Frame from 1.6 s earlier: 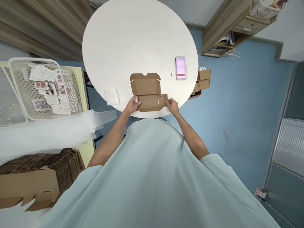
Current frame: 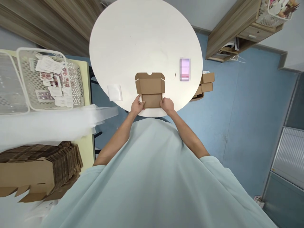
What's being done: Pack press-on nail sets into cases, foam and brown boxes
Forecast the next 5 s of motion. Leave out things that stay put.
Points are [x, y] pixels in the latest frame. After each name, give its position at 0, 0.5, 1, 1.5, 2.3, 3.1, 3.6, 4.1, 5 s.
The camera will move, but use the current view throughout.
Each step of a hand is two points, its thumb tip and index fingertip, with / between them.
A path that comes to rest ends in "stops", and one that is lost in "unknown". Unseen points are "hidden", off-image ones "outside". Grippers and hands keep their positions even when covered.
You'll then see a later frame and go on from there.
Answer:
brown cardboard mailer box: [152, 94] [152, 94] [152, 94] [150, 91] [150, 91] [151, 93] [152, 87] [152, 92] [153, 95]
white foam-wrapped packet: [115, 92] [115, 92] [116, 93] [145, 101] [152, 98] [152, 93] [152, 93] hidden hidden
left hand: [146, 101]/[140, 96] [116, 96]/[107, 93] [118, 96]/[110, 94] [145, 106]/[137, 104] [148, 103]/[148, 98] [141, 85]/[133, 76] [146, 83]/[138, 71] [147, 98]/[142, 86] [142, 106]/[145, 101]
right hand: [160, 101]/[161, 103] [163, 101]/[165, 104] [162, 102]/[163, 104] [149, 104]/[152, 100] [156, 100]/[156, 102] [160, 83]/[165, 81] [159, 80]/[163, 74] [161, 99]/[161, 88] [160, 106]/[160, 103]

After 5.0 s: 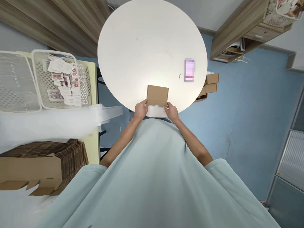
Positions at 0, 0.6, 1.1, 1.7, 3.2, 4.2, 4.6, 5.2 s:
brown cardboard mailer box: [157, 96] [158, 95] [160, 99] [161, 98] [162, 104] [187, 122] [206, 123] [227, 100]
left hand: [147, 105]/[150, 101] [148, 104]/[147, 97] [150, 100]/[147, 97] [153, 100]/[151, 95] [156, 111]/[154, 108] [180, 126]/[175, 123] [198, 129]/[193, 125] [218, 105]/[216, 102]
right hand: [164, 107]/[164, 104] [166, 105]/[167, 99] [170, 101]/[168, 105] [170, 98]/[170, 95] [171, 108]/[171, 106] [199, 128]/[198, 125] [216, 129]/[213, 126] [234, 104]/[231, 106]

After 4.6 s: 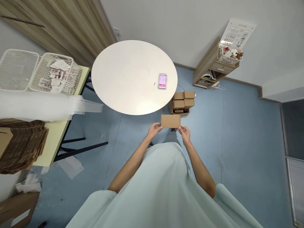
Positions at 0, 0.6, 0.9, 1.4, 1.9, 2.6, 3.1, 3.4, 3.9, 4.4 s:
brown cardboard mailer box: [171, 121] [196, 107] [195, 102] [190, 100] stops
left hand: [164, 127]/[161, 124] [189, 111]/[188, 109] [188, 106]/[188, 104] [185, 105]/[185, 103] [187, 106]/[186, 105] [189, 99]/[186, 99] [152, 102]/[152, 101] [114, 108]/[118, 106] [57, 103]/[66, 104] [35, 84]/[44, 86]
right hand: [179, 127]/[180, 127] [203, 111]/[202, 114] [201, 104]/[201, 107] [195, 101]/[196, 104] [198, 105]/[199, 106] [203, 97]/[201, 98] [173, 97]/[171, 98] [139, 100]/[141, 102] [87, 90]/[94, 93] [76, 75]/[85, 81]

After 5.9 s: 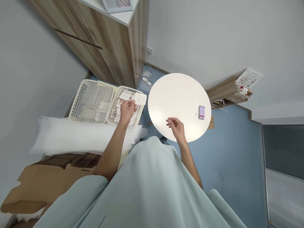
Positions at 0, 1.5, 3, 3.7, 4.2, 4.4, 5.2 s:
card of dark press-on nails: [140, 99] [206, 119] [193, 116] [192, 118] [194, 120] [194, 120] [188, 119]
left hand: [135, 99]/[135, 103] [198, 120]/[189, 123] [187, 119]/[180, 111] [186, 113]/[180, 118] [190, 118]/[183, 114] [189, 119]/[183, 116] [185, 120]/[180, 120]
right hand: [168, 119]/[168, 120] [204, 117]/[199, 119] [192, 113]/[189, 117] [191, 120]/[187, 119] [193, 122]/[190, 114] [185, 124]/[188, 118] [180, 125]/[180, 114]

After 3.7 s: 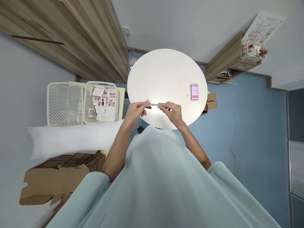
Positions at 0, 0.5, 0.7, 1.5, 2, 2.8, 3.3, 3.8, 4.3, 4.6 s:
card of dark press-on nails: [153, 104] [156, 107] [158, 106] [158, 106] [148, 111] [133, 113] stops
clear hinged plastic case: hidden hidden hidden hidden hidden hidden hidden [82, 117] [76, 115] [103, 117]
left hand: [150, 100]/[150, 106] [155, 105]/[150, 101] [157, 106]/[152, 104] [159, 107]/[154, 108] [146, 109]/[144, 111] [104, 118]/[105, 114] [80, 121]/[79, 114] [85, 121]/[87, 116] [75, 114]/[72, 113] [99, 120]/[96, 114]
right hand: [158, 107]/[157, 106] [161, 109]/[163, 98] [153, 113]/[161, 104] [153, 114]/[157, 100] [150, 115]/[147, 105] [129, 117]/[127, 102] [107, 120]/[103, 105] [110, 122]/[106, 108] [100, 124]/[98, 110] [103, 117]/[110, 114]

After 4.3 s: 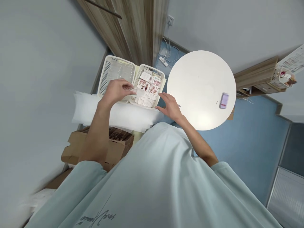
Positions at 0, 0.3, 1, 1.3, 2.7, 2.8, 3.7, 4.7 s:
card of dark press-on nails: [179, 106] [179, 106] hidden hidden hidden hidden [179, 106] [207, 107]
clear hinged plastic case: [137, 92] [169, 102] [210, 108] [214, 111] [210, 112] [209, 112] [170, 111] [194, 108]
left hand: [139, 91]/[133, 89] [167, 103]/[162, 97] [211, 111]/[202, 99] [217, 114]/[208, 104] [206, 122]/[204, 108] [204, 121]/[202, 108] [171, 112]/[166, 107] [195, 110]/[192, 103]
right hand: [154, 106]/[155, 93] [174, 102]/[172, 101] [216, 113]/[213, 111] [218, 117]/[215, 116] [221, 111]/[211, 110] [219, 109]/[210, 109] [180, 108]/[180, 104] [208, 107]/[208, 105]

